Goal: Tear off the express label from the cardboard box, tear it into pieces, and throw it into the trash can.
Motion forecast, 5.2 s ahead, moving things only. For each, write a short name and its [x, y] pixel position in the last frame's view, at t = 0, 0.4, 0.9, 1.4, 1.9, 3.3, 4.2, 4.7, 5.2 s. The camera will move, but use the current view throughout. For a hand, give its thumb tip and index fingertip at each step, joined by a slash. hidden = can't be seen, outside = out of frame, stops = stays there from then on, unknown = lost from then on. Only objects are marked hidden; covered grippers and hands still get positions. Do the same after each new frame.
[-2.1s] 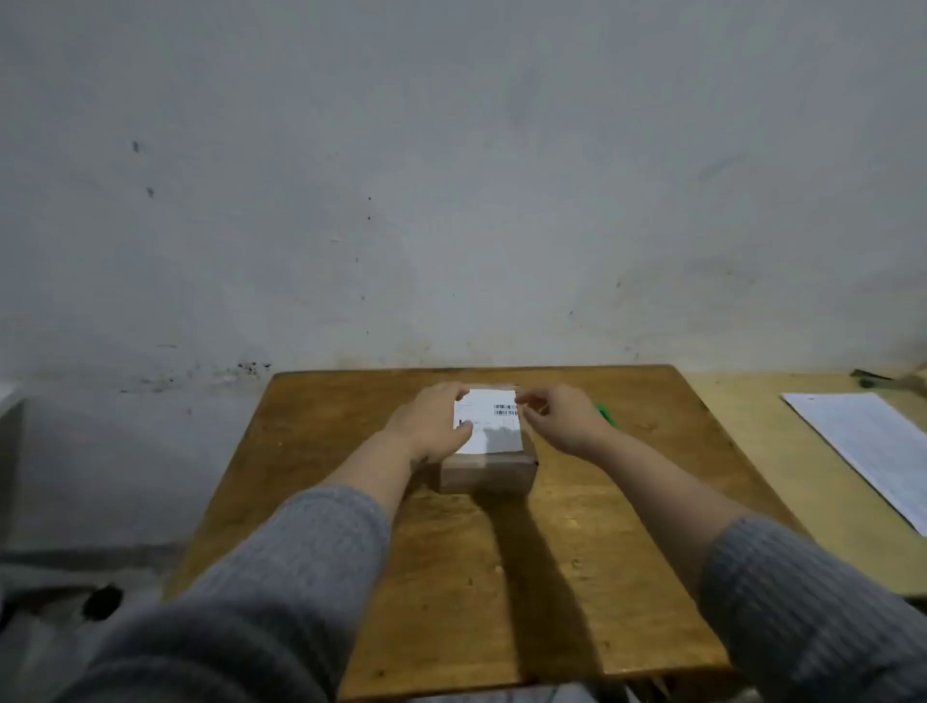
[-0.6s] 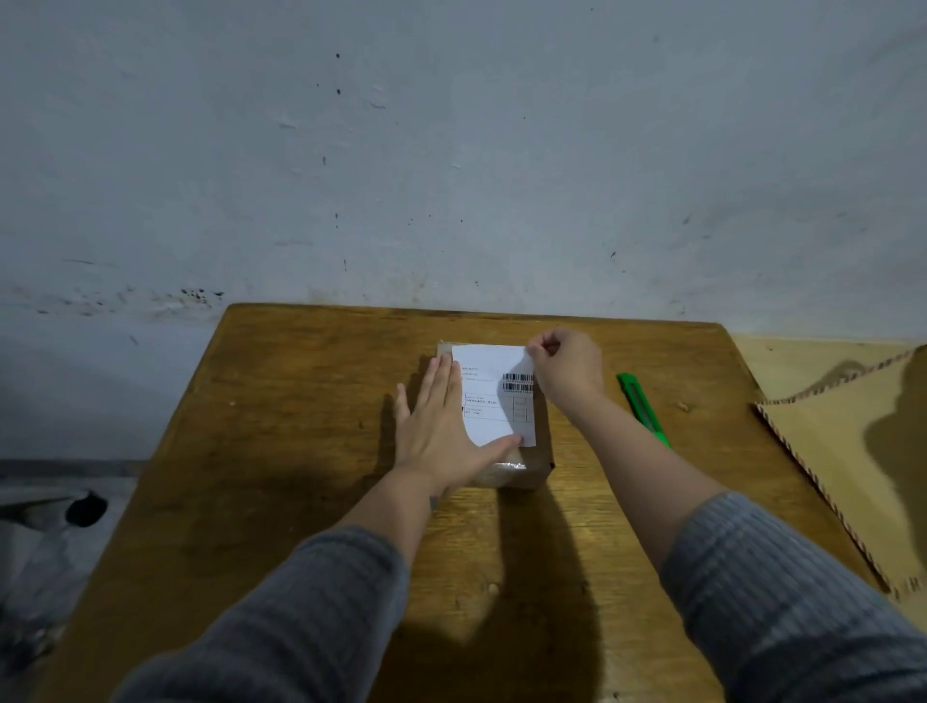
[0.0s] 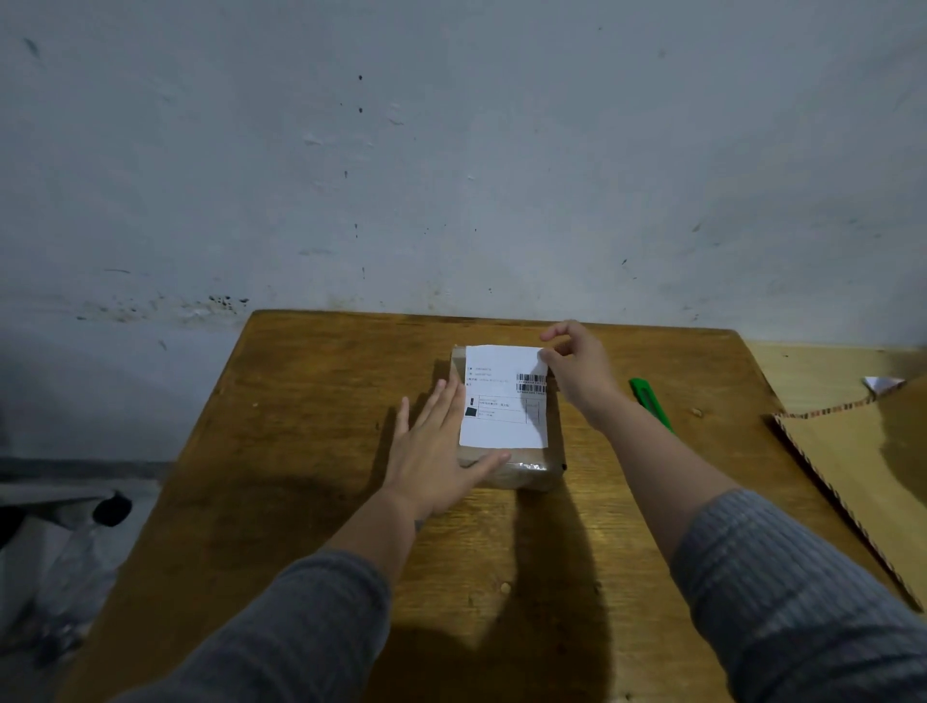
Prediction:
white shipping label: [505, 396] [504, 401] [531, 382] [593, 464] [761, 653] outside outside outside outside
left hand: [508, 445]/[461, 374] [506, 445]/[459, 376] [507, 446]/[460, 375] [595, 415]/[594, 418] [777, 583]/[773, 594] outside outside outside outside
right hand: [545, 347]/[538, 341] [514, 374]/[518, 362] [548, 342]/[546, 348] [613, 425]/[612, 426] [796, 605]/[805, 619] outside outside outside outside

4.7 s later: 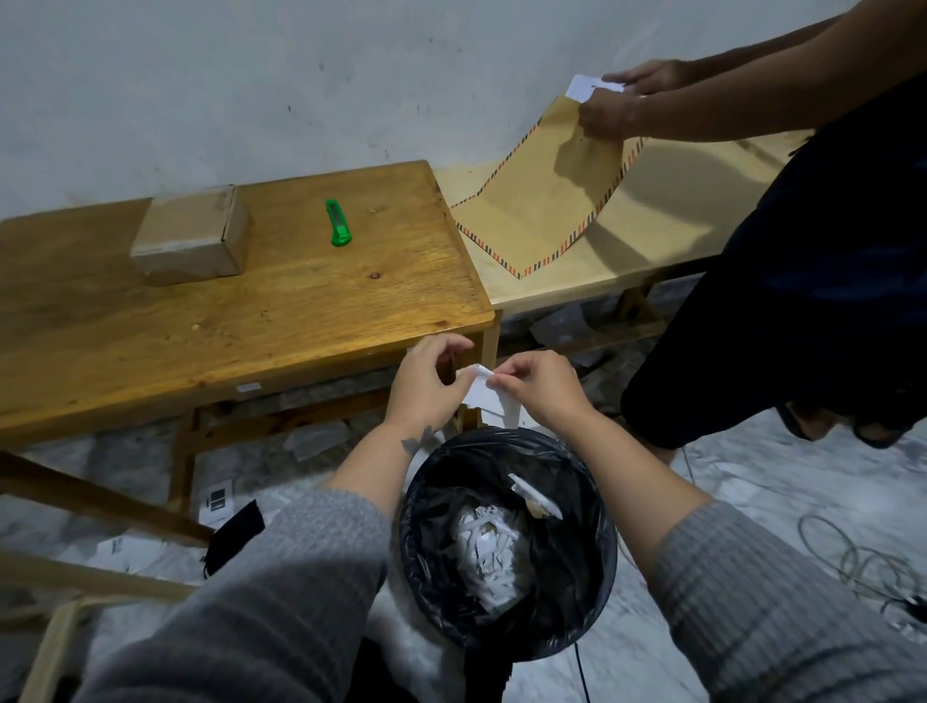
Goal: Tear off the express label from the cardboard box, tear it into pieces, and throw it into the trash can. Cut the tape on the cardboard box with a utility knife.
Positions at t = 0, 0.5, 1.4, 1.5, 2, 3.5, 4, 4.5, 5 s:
white shipping label: [490, 394] [493, 394] [508, 430] [511, 443] hidden hidden hidden hidden hidden
green utility knife: [338, 222] [338, 222] [338, 222] [338, 222] [338, 222] [337, 223] [255, 173] [209, 176] [193, 183]
left hand: [476, 366]/[475, 349] [489, 365]/[497, 375] [499, 400]/[502, 399] [506, 413]/[508, 419] [482, 440]/[492, 441] [197, 210]/[194, 196] [193, 209]/[166, 192] stops
right hand: [483, 376]/[487, 385] [501, 376]/[508, 384] [512, 410]/[506, 399] [518, 421]/[514, 407] [513, 449]/[508, 442] [324, 230]/[341, 217] [245, 180]/[239, 154] [212, 166]/[193, 154] [196, 165]/[180, 162]

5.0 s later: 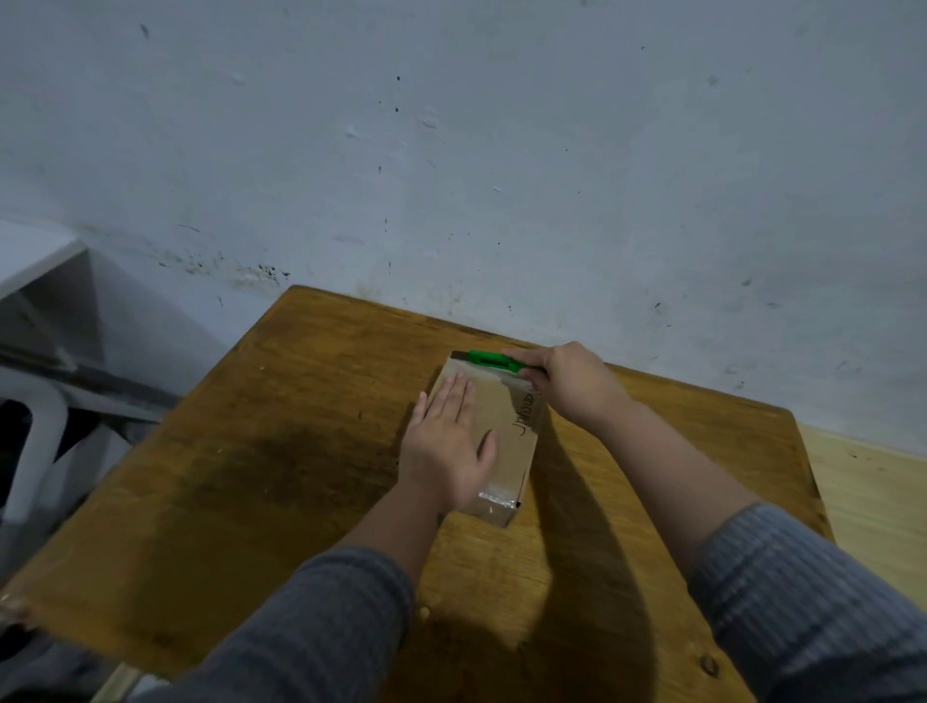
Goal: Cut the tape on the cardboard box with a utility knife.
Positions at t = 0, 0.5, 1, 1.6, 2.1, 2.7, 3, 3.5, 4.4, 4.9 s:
green utility knife: [501, 362] [509, 361] [526, 371] [577, 386] [583, 394] [609, 405] [609, 408] [526, 479] [438, 491] [475, 492]
left hand: [495, 425]/[468, 371] [495, 427]/[468, 372] [496, 423]/[467, 372] [496, 424]/[469, 373] [495, 425]/[468, 373] [497, 425]/[470, 374] [505, 424]/[473, 373] [437, 496]/[452, 402] stops
right hand: [525, 363]/[505, 344] [529, 359]/[508, 338] [546, 368]/[521, 346] [598, 379]/[573, 357] [601, 390]/[577, 365] [630, 404]/[607, 378] [612, 409]/[614, 391] [539, 482]/[543, 453] [471, 489]/[467, 462] [505, 489]/[502, 455]

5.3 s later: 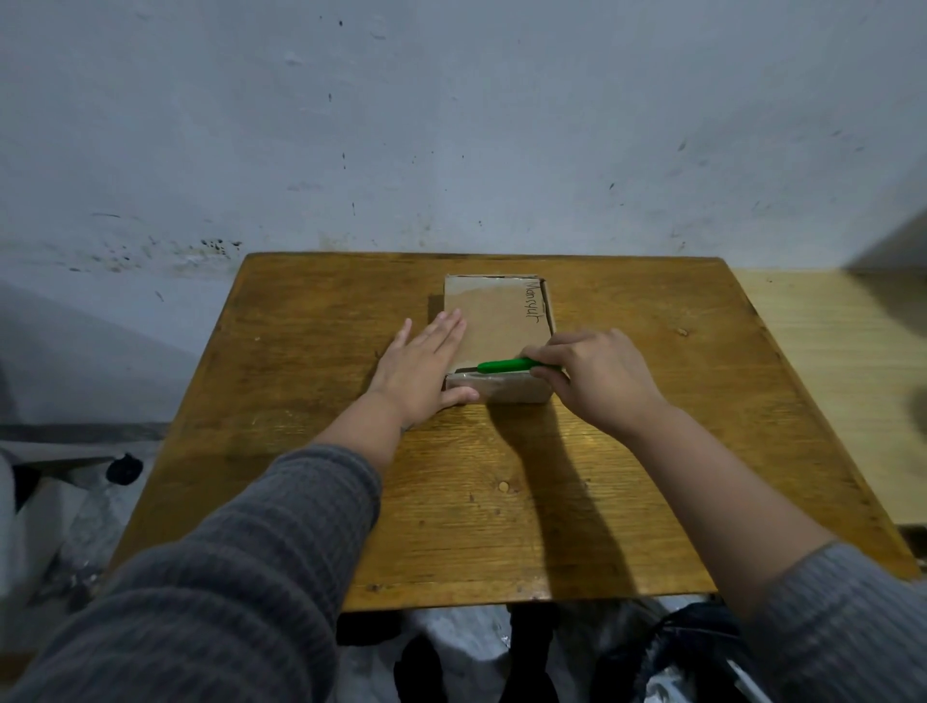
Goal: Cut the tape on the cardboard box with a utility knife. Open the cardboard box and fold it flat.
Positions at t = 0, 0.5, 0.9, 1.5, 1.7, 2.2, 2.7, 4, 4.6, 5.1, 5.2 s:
brown cardboard box: [498, 336] [498, 338] [500, 337] [499, 336] [498, 337] [500, 336] [500, 335] [504, 332] [480, 355] [461, 327] [462, 328]
green utility knife: [517, 364] [515, 366] [532, 366] [556, 365] [588, 366] [619, 368] [656, 345] [644, 337] stops
left hand: [479, 389]/[465, 312] [480, 389]/[465, 312] [478, 389]/[464, 312] [511, 390]/[506, 313] [510, 391]/[505, 312] [525, 393]/[506, 313] [545, 343]/[506, 295] [513, 329]/[496, 283] [516, 392]/[507, 322] [515, 352]/[480, 294] [515, 349]/[481, 295]
right hand: [531, 362]/[514, 343] [530, 361]/[515, 342] [545, 358]/[529, 340] [574, 357]/[560, 341] [607, 359]/[593, 344] [633, 363]/[621, 346] [650, 343]/[667, 323] [558, 309]/[565, 285] [560, 334]/[565, 312] [532, 342]/[534, 325] [536, 360]/[536, 344]

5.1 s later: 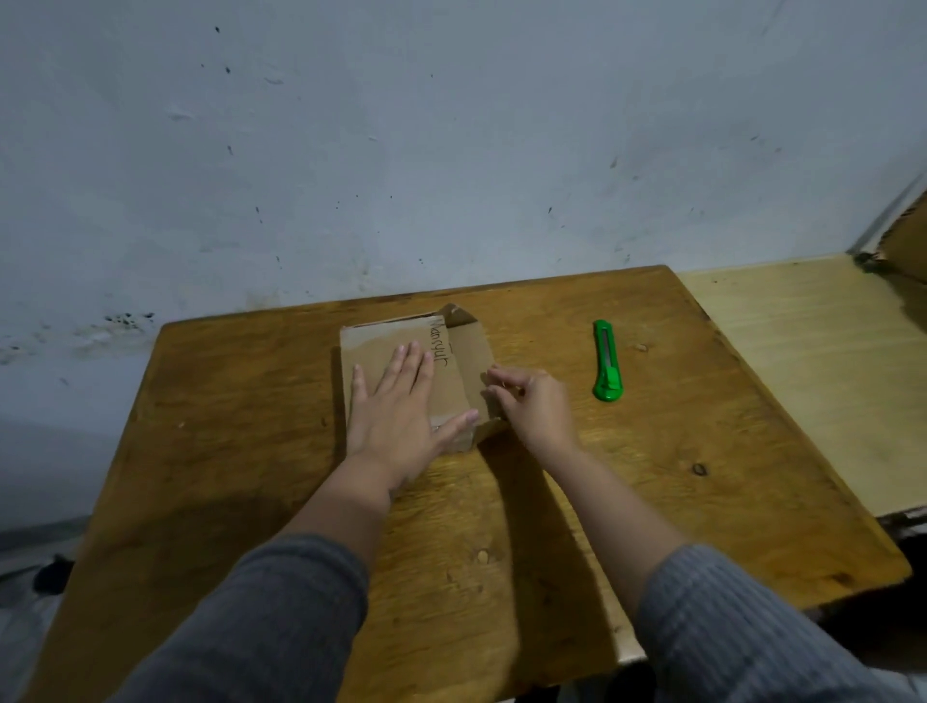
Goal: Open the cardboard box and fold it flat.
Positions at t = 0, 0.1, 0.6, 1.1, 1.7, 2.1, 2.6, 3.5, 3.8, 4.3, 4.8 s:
brown cardboard box: [413, 383] [413, 384] [410, 392] [410, 395] [422, 393] [421, 390] [420, 394] [427, 452] [426, 459] [432, 439] [429, 441]
left hand: [474, 407]/[429, 343] [474, 403]/[429, 344] [462, 411]/[422, 351] [461, 413]/[422, 353] [458, 410]/[420, 352] [459, 408]/[421, 351] [442, 408]/[420, 348] [348, 478]/[337, 423] [348, 481]/[339, 429] [371, 441]/[334, 401] [361, 449]/[337, 396]
right hand: [492, 388]/[492, 368] [499, 407]/[496, 389] [504, 431]/[492, 423] [506, 424]/[496, 405] [524, 429]/[539, 387] [510, 370]/[505, 348] [482, 319]/[468, 314] [494, 442]/[481, 412] [499, 427]/[487, 408] [492, 350]/[496, 313] [515, 298]/[517, 270]

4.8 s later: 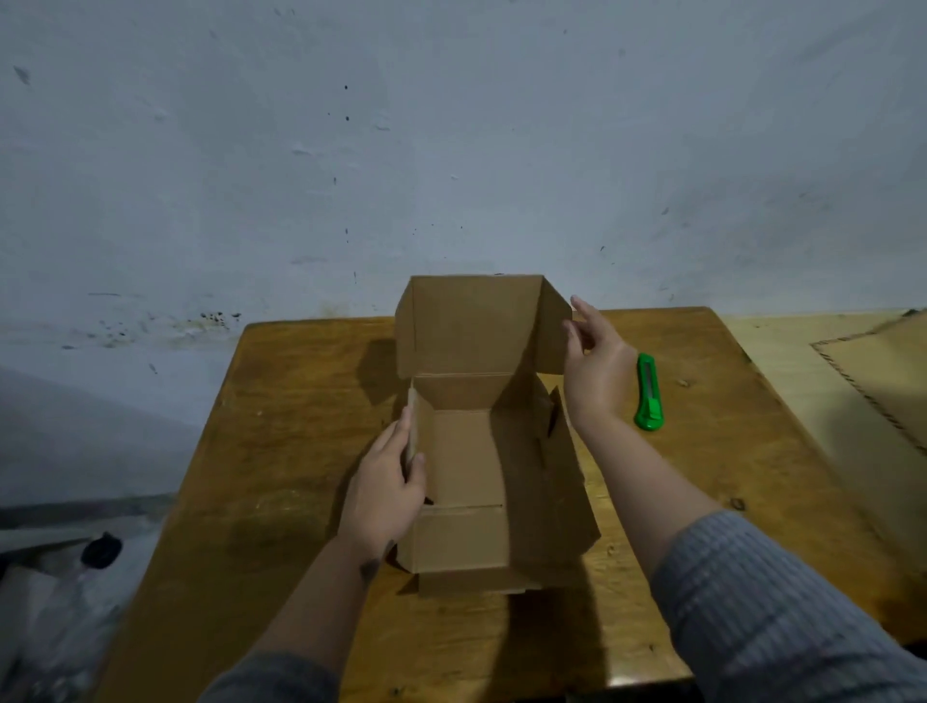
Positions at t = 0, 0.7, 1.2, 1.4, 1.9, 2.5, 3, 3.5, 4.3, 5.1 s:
brown cardboard box: [484, 446] [483, 454] [479, 462] [479, 462] [479, 467] [471, 463] [478, 462] [482, 437] [485, 446] [486, 432]
left hand: [421, 448]/[404, 398] [425, 459]/[407, 408] [455, 479]/[436, 420] [420, 480]/[396, 430] [351, 492]/[324, 455] [448, 418]/[415, 368] [455, 448]/[397, 401] [457, 424]/[399, 386] [485, 493]/[402, 428] [398, 350]/[376, 300]
right hand: [572, 324]/[576, 299] [518, 354]/[527, 309] [459, 484]/[467, 441] [449, 492]/[467, 443] [446, 495]/[466, 445] [503, 408]/[511, 364] [528, 389]/[550, 361] [545, 317]/[556, 285] [560, 337]/[576, 307] [583, 356]/[589, 335]

